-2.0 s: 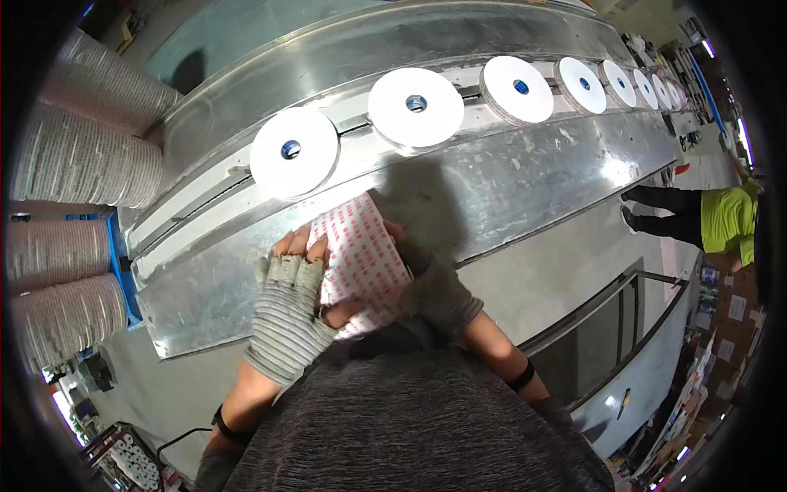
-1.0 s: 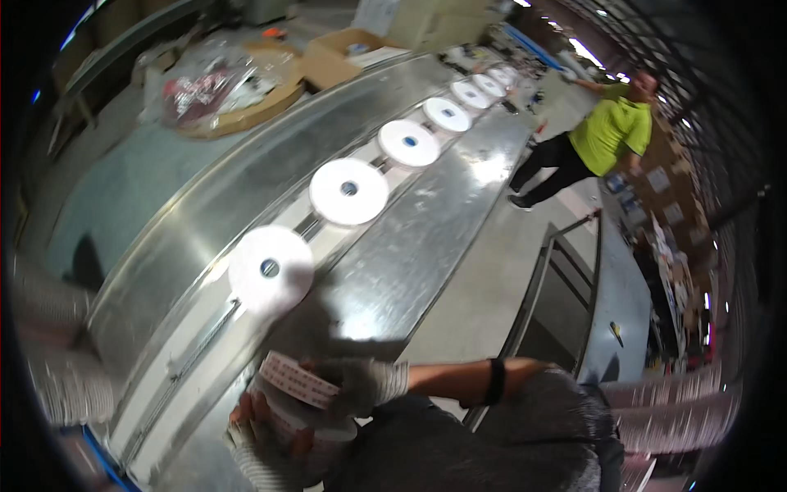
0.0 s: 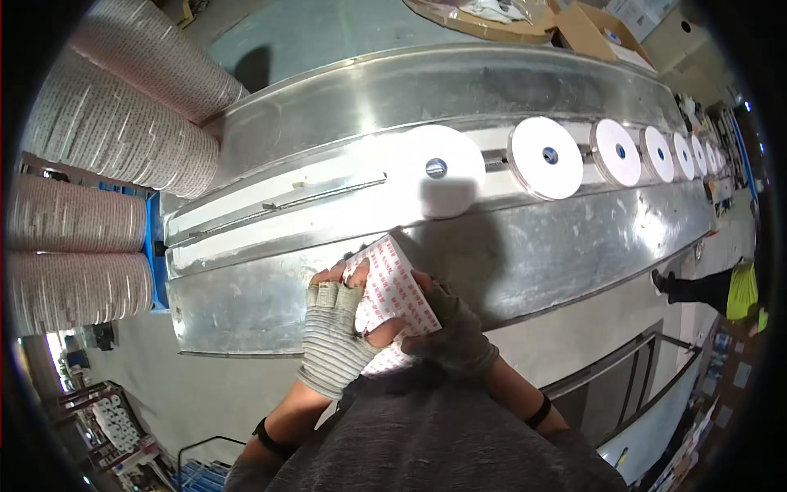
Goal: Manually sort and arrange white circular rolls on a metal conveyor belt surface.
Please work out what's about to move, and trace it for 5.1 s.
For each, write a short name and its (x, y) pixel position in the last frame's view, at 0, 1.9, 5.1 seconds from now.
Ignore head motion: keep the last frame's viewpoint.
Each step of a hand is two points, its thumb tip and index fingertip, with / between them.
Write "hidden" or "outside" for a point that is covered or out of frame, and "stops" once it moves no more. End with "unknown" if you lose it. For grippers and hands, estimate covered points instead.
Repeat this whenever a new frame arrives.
white tape roll: (403, 283) (312, 196) hidden
white tape roll: hidden (361, 249) (543, 135)
short stack of tape rolls: (373, 305) (250, 322) hidden
left hand: (392, 324)/(364, 265) (224, 324)/(224, 303) (446, 232)/(452, 174)
right hand: (404, 347)/(410, 279) (308, 295)/(300, 251) (597, 256)/(587, 243)

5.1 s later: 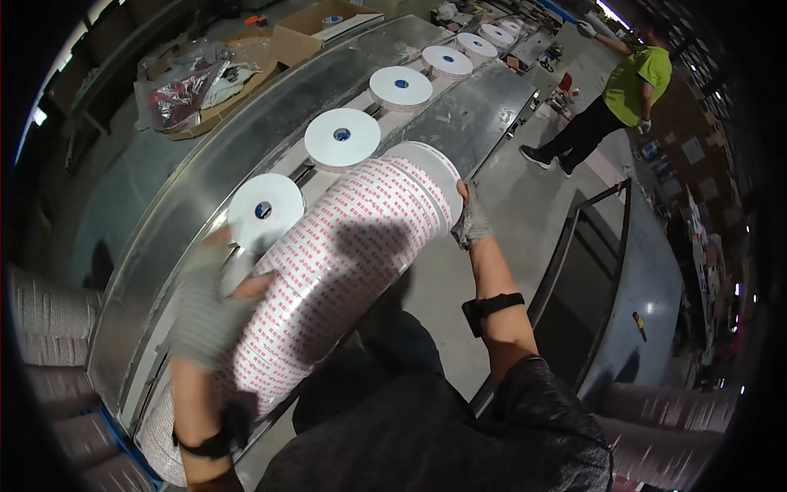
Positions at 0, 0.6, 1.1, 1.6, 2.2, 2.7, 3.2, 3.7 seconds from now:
long stack of red-printed tape rolls: (314, 283) (302, 260) (264, 289) (271, 309) (368, 221) (331, 236) (286, 268) (290, 273)
white tape roll: hidden (387, 231) (272, 189) (272, 209) stops
white tape roll: hidden hidden hidden hidden hidden (387, 172) (313, 116) (410, 52)
left hand: (252, 291)/(219, 238) (393, 218)/(367, 161) (412, 218)/(371, 172) (323, 328)/(285, 267) (355, 255)/(322, 208) (374, 225)/(346, 178) (406, 224)/(370, 192) (389, 221)/(357, 176)
right hand: (448, 181)/(433, 180) (416, 232)/(395, 176) (329, 180)/(293, 163) (289, 170)/(274, 176) (409, 207)/(395, 169) (372, 231)/(357, 204) (343, 141)/(312, 130) (354, 153)/(351, 132)

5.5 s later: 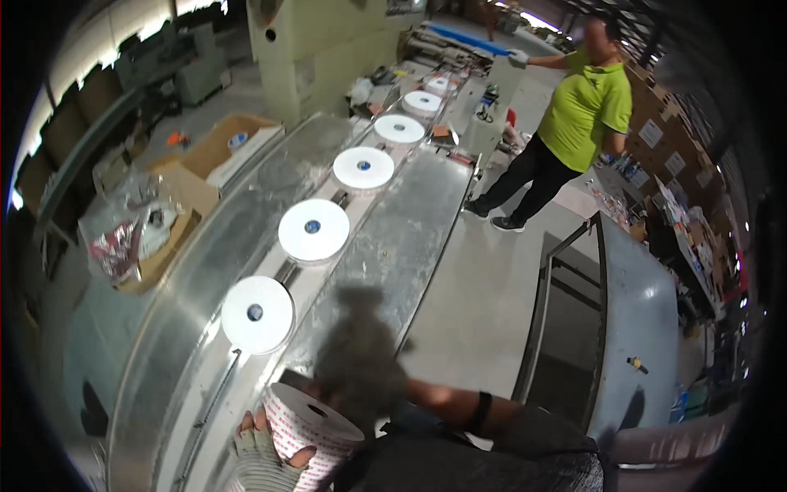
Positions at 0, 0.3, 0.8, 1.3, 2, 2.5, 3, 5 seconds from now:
long stack of red-printed tape rolls: (301, 443) (277, 450) (295, 449) outside outside outside outside outside
white tape roll: hidden (303, 444) (223, 341) (209, 351) (209, 351) (209, 351) (209, 351) hidden
white tape roll: hidden hidden hidden (280, 439) (224, 350) (219, 362) stops
white tape roll: hidden hidden hidden hidden hidden (292, 435) (232, 384) (221, 369)
left hand: (309, 448)/(254, 410) (307, 440)/(258, 406) (307, 441)/(261, 407) (307, 461)/(250, 426) (313, 456)/(251, 421) (278, 441)/(233, 413) (258, 432)/(191, 393) outside/(251, 486)
right hand: (331, 369)/(333, 348) (316, 442)/(294, 404) (254, 367)/(243, 318) (308, 433)/(283, 409) (251, 387)/(237, 347) (320, 471)/(288, 421) (263, 424)/(237, 401) outside/(288, 462)

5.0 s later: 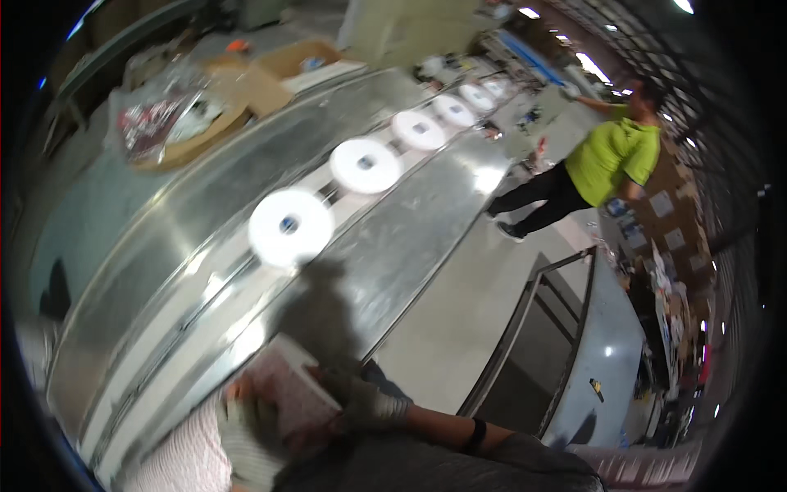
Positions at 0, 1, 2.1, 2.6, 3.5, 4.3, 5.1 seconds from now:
long stack of red-printed tape rolls: (221, 437) (208, 423) (231, 405) (238, 400) (185, 430) (203, 405) (168, 475)
white tape roll: (301, 375) (278, 219) (400, 144) (400, 144) (400, 144) (400, 144) hidden
white tape roll: hidden hidden hidden (260, 361) (268, 236) stops
white tape roll: hidden hidden hidden hidden (213, 408) (168, 329) (168, 329)
left hand: (306, 427)/(265, 380) (313, 415)/(248, 360) (254, 415)/(201, 369) (230, 386)/(205, 353) (239, 431)/(190, 375) (221, 435)/(181, 388) (239, 455)/(181, 405)
right hand: (320, 418)/(314, 361) (262, 274)/(266, 225) (250, 361)/(252, 315) (278, 407)/(239, 356) (259, 406)/(245, 374) (238, 404)/(237, 377) (191, 364)/(183, 315)

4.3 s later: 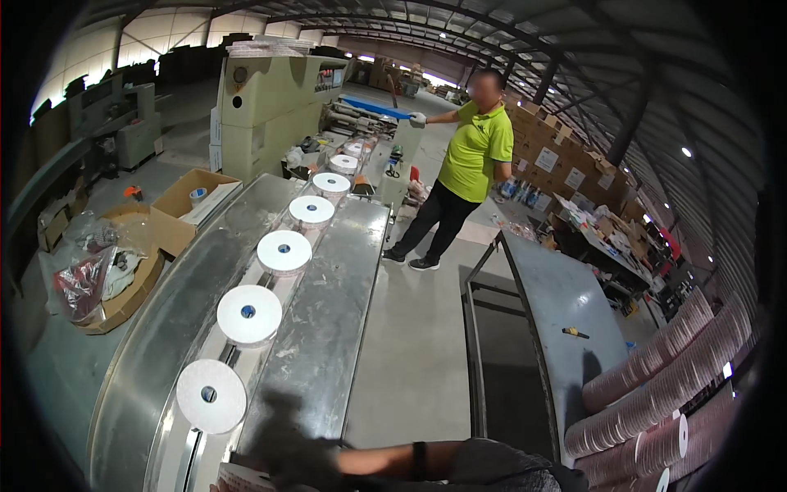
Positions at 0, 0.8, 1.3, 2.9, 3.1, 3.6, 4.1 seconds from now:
long stack of red-printed tape rolls: (246, 480) outside outside outside outside hidden outside
white tape roll: hidden (190, 436) (215, 354) (215, 354) (215, 354) (215, 354) hidden
white tape roll: hidden hidden outside (181, 424) stops
white tape roll: hidden hidden hidden (160, 484) outside stops
white tape roll: hidden hidden hidden hidden hidden outside (188, 477)
left hand: outside/(218, 484) outside/(227, 490) outside outside outside outside outside
right hand: (274, 480)/(260, 459) (215, 468)/(189, 427) outside outside/(172, 473) outside outside outside

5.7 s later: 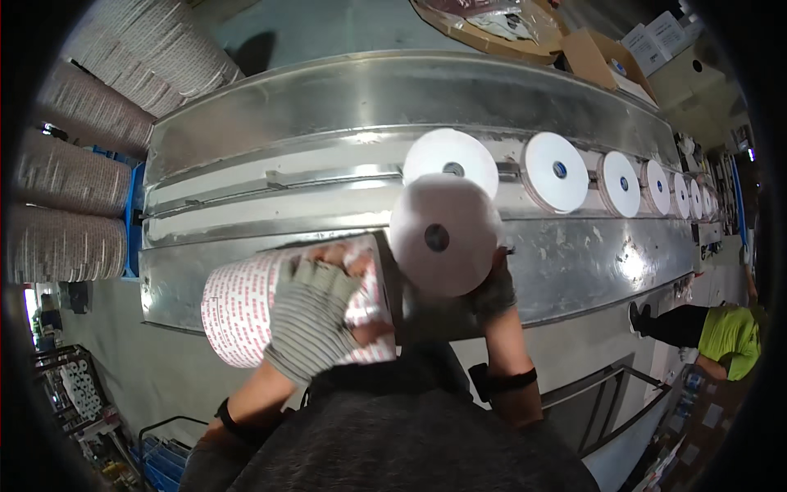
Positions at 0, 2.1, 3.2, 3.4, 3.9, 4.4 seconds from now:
long stack of red-printed tape rolls: (295, 307) (229, 290) (222, 283) (229, 285) (203, 277) (213, 279)
white tape roll: (445, 234) (393, 156) stops
white tape roll: hidden (234, 178) (301, 170) stops
white tape roll: hidden hidden hidden hidden (243, 263) (224, 193)
left hand: (381, 329)/(360, 254) (288, 340)/(266, 265) (245, 324)/(236, 264) (222, 313)/(213, 265) (218, 287)/(207, 247) (193, 284)/(192, 247)
right hand: (504, 245)/(462, 227) (250, 224)/(249, 177) (235, 227)/(233, 191) (242, 231)/(242, 213) (234, 297)/(255, 261) (213, 234)/(216, 206)

